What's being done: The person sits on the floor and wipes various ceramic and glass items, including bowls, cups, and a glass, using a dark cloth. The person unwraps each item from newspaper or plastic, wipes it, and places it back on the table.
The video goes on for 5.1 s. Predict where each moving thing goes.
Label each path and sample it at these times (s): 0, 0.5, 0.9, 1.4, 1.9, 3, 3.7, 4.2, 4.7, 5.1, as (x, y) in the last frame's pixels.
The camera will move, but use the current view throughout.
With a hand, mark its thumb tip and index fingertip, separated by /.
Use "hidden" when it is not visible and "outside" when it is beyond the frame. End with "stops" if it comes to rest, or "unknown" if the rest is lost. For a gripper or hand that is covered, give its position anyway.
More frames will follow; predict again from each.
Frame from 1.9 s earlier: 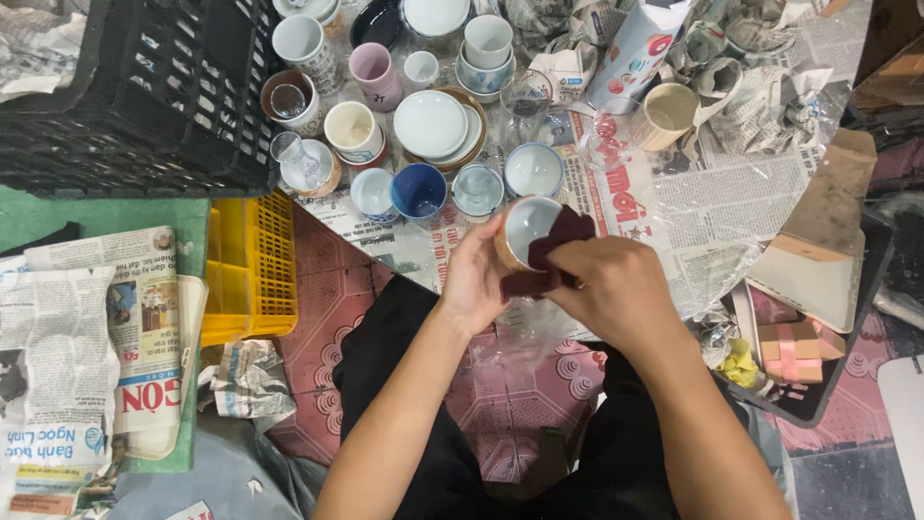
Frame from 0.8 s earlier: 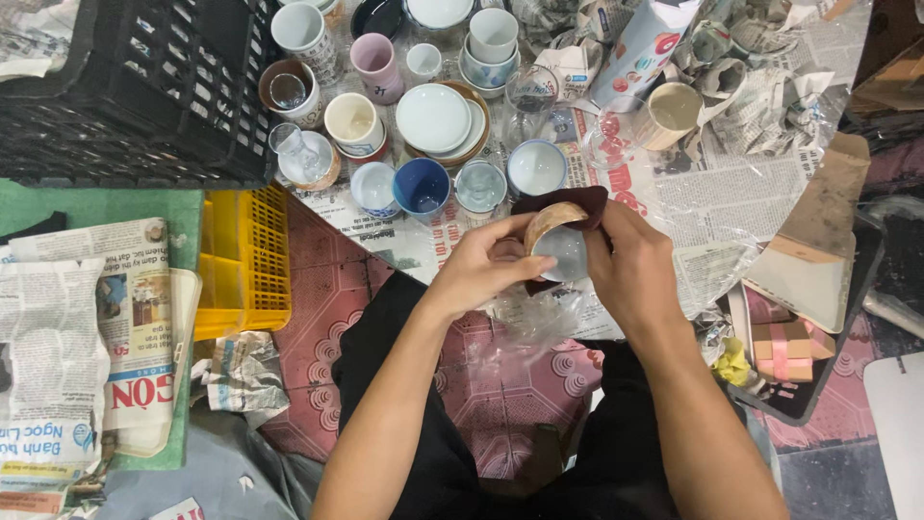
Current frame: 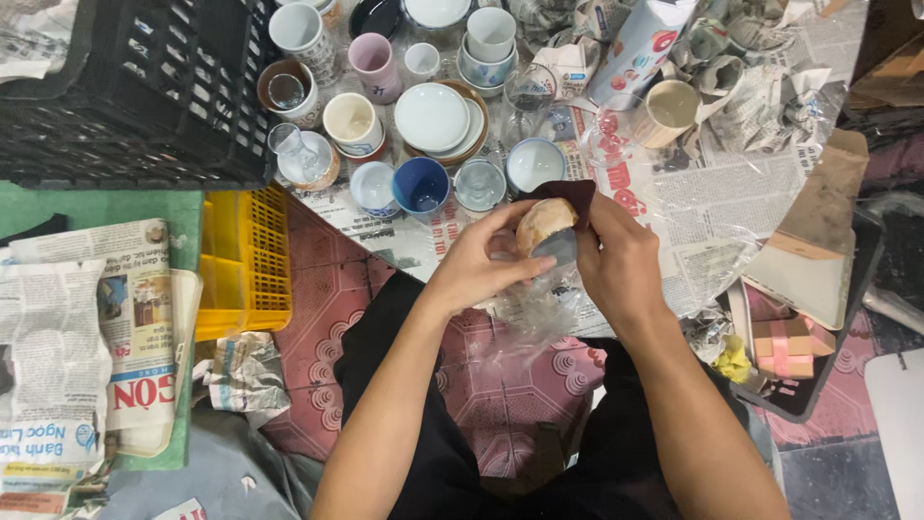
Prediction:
small tan ceramic cup with white interior: (549, 235) (550, 224) (547, 234) (538, 238) (551, 222) (537, 222) (536, 224) (516, 226) (514, 234) (492, 212)
dark maroon cloth: (570, 198) (578, 192) (567, 198) (551, 205) (581, 193) (578, 210) (580, 223) (558, 220) (548, 207) (533, 225)
left hand: (546, 269)/(537, 208) (549, 268)/(537, 198) (556, 267)/(540, 206) (544, 272)/(533, 214) (551, 264)/(534, 198) (518, 222)/(528, 196) (520, 230)/(516, 198) (509, 233)/(529, 226) (516, 242)/(527, 229) (486, 214)/(500, 209)
right hand: (583, 222)/(575, 198) (582, 211)/(578, 188) (585, 222)/(575, 192) (574, 233)/(563, 205) (580, 214)/(578, 186) (566, 229)/(561, 209) (573, 230)/(569, 216) (569, 217)/(546, 236) (554, 245)/(533, 236) (545, 239)/(533, 248)

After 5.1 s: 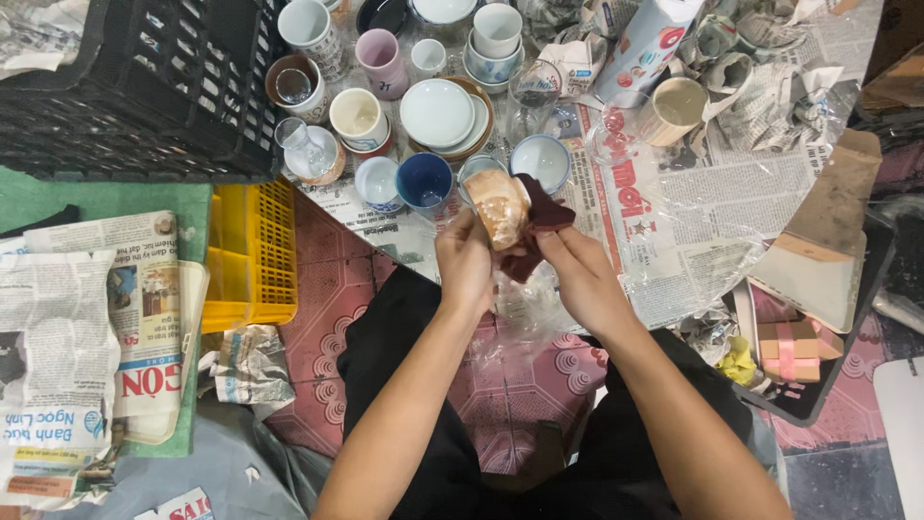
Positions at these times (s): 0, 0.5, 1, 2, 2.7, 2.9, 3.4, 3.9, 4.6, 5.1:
small tan ceramic cup with white interior: (497, 208) (527, 220) (509, 201) (528, 250) (536, 248) (531, 234) (523, 233) (524, 233) (522, 226) (518, 226)
dark maroon cloth: (539, 221) (561, 199) (540, 193) (557, 203) (690, 204) (731, 217) (630, 246) (650, 202) (575, 145) (575, 145)
left hand: (491, 210)/(505, 205) (514, 221)/(513, 185) (509, 217)/(521, 211) (527, 243)/(533, 216) (514, 257)/(515, 246) (511, 243)/(509, 233) (509, 237)/(504, 235) (520, 243)/(499, 238) (516, 247)/(498, 267) (517, 247)/(498, 270)
right hand: (550, 235)/(538, 244) (566, 249)/(555, 243) (538, 243)/(530, 220) (570, 236)/(555, 235) (827, 201)/(781, 176) (852, 200)/(814, 182) (645, 237)/(651, 228) (621, 223)/(647, 183) (714, 167)/(727, 151) (715, 109)/(745, 58)

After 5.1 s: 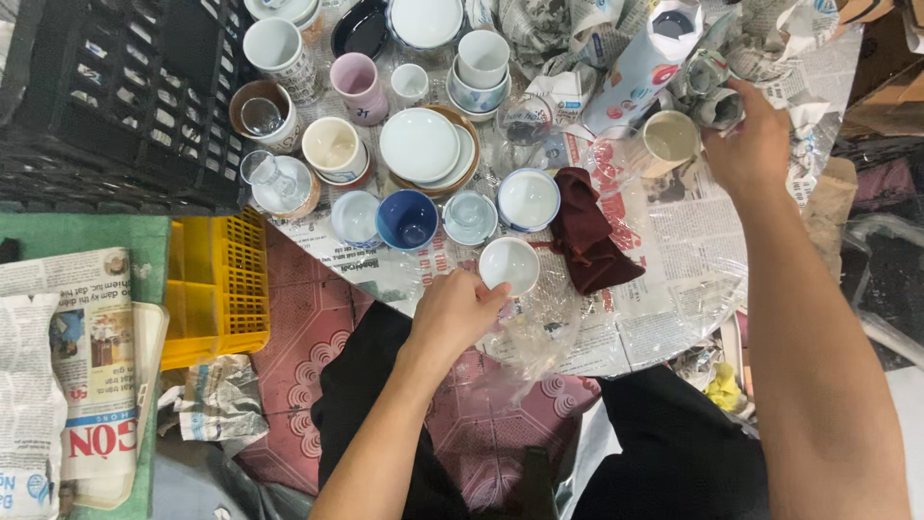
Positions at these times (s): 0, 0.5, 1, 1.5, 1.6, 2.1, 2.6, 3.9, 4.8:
newspaper-wrapped bundle: (719, 111) (742, 110) (783, 147) (568, 301) (556, 286) (547, 275) (557, 270) (546, 289) (560, 288)
left hand: (509, 290)/(488, 312) (509, 291)/(487, 307) (510, 282)/(496, 289) (556, 309)/(547, 242) (544, 297)/(535, 239) (515, 280)/(516, 252) (503, 257)/(508, 240) (514, 265)/(524, 248) (534, 271)/(507, 239)
right hand: (707, 136)/(738, 86) (726, 127)/(759, 100) (787, 139)/(798, 123) (553, 289)/(558, 240) (547, 309)/(558, 228) (610, 290)/(607, 251) (657, 237)/(646, 241) (574, 275)/(574, 242) (599, 274)/(596, 240)

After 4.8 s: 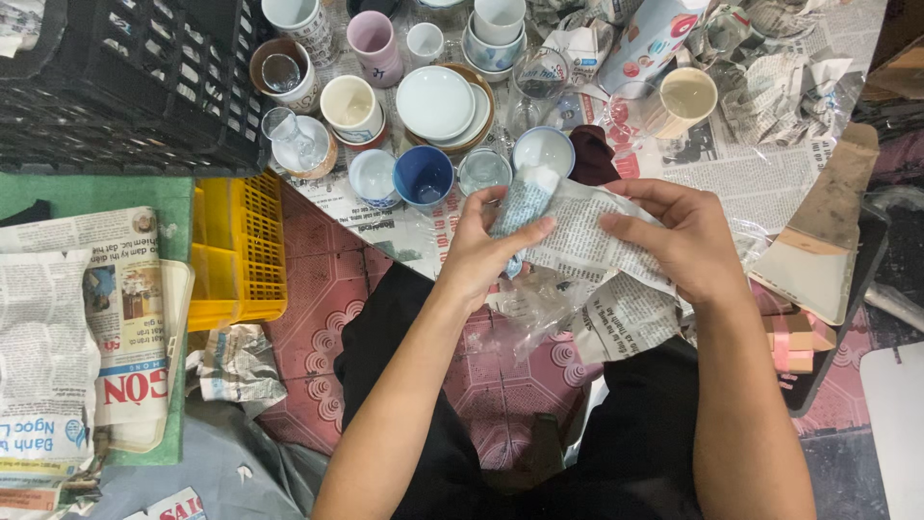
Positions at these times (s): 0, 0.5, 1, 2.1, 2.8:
newspaper-wrapped bundle: (570, 235) (578, 227) (584, 222) (592, 214) (610, 206)
left hand: (544, 223)/(517, 197) (511, 194)/(529, 192) (502, 191)/(524, 190) (520, 204)/(519, 191) (519, 202)/(518, 186)
right hand: (609, 226)/(606, 194) (640, 213)/(638, 187) (655, 206)/(647, 190) (713, 190)/(704, 174) (782, 192)/(774, 176)

